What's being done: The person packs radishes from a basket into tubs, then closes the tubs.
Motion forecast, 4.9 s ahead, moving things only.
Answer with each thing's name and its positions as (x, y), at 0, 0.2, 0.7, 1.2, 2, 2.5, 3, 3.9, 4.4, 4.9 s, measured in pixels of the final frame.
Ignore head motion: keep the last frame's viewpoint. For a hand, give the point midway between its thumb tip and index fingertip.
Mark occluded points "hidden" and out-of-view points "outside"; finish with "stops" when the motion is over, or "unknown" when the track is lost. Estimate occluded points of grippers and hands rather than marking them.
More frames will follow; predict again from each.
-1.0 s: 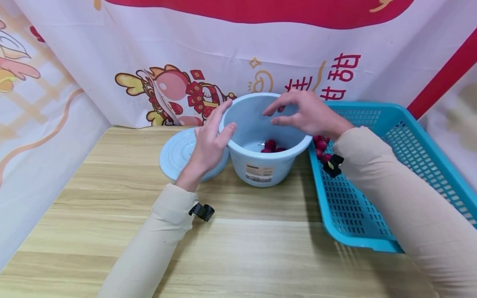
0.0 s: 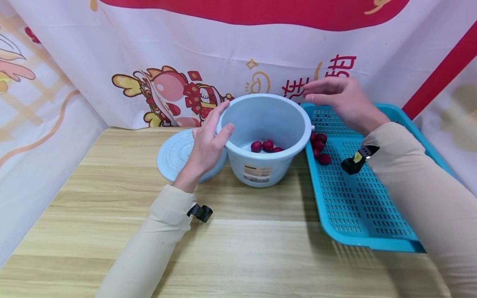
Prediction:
red radish: (321, 138) (321, 138) (321, 138) (321, 138) (321, 137) (319, 118) (311, 97) (267, 101) (263, 113) (262, 119)
right hand: (300, 92) (308, 99) (318, 119) (321, 131) (316, 136) (314, 116) (308, 91) (265, 98) (260, 112) (259, 117)

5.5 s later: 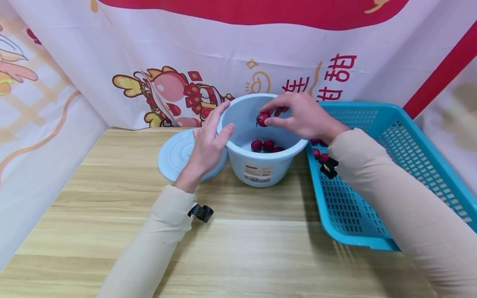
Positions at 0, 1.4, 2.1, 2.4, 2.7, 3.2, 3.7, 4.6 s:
red radish: (324, 158) (324, 158) (324, 158) (324, 158) (324, 159) (328, 153) (329, 130) (311, 95)
right hand: (260, 118) (304, 101) (322, 138) (321, 149) (320, 154) (323, 149) (324, 127) (309, 92)

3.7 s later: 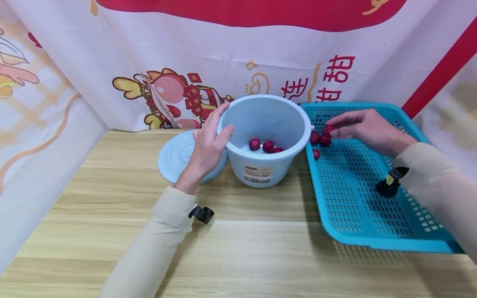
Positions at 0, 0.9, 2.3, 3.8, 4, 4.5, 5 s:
red radish: (328, 131) (310, 96) (263, 116) hidden hidden hidden hidden
right hand: (323, 127) (308, 93) (260, 114) (262, 121) (262, 121) (278, 101) (320, 97)

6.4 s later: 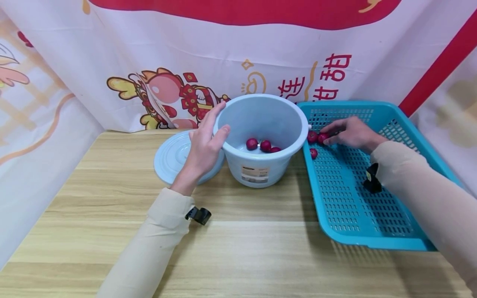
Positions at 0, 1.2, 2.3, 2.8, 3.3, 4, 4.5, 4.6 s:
red radish: (323, 138) (328, 109) (280, 91) (262, 108) (260, 119) (261, 122) (260, 152) (260, 152)
right hand: (318, 136) (322, 104) (276, 88) (259, 105) (257, 118) stops

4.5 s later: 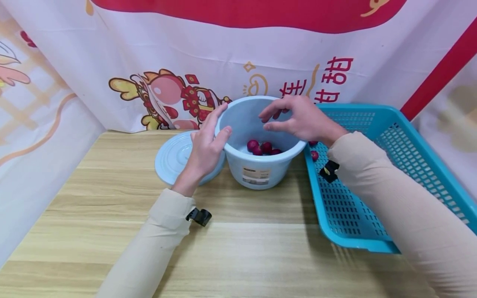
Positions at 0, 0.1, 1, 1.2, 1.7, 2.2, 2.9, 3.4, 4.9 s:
red radish: (313, 143) (313, 143) (313, 143) (313, 143) (313, 143) (314, 141) (314, 139) (320, 115) (267, 110)
right hand: (259, 123) (259, 123) (303, 100) (309, 108) (313, 131) (310, 138) (310, 137) (317, 112) (265, 107)

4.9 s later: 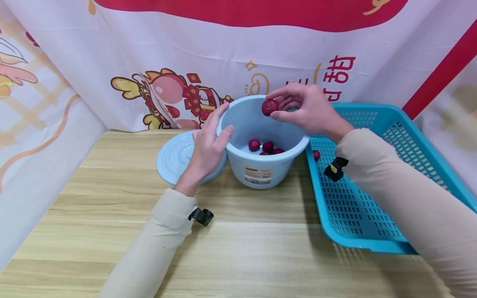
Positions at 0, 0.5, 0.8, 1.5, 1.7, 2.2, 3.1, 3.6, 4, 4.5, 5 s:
red radish: (270, 108) (264, 118) (264, 121) hidden hidden hidden hidden hidden hidden hidden hidden
small red radish: (317, 155) (317, 155) (317, 155) (317, 155) (317, 155) (317, 155) (317, 155) (317, 155) (318, 154) (317, 147) (328, 121)
right hand: (266, 106) (262, 118) (261, 122) (262, 122) (262, 121) (277, 102) (312, 121) (311, 144) (309, 152) (311, 145) (321, 118)

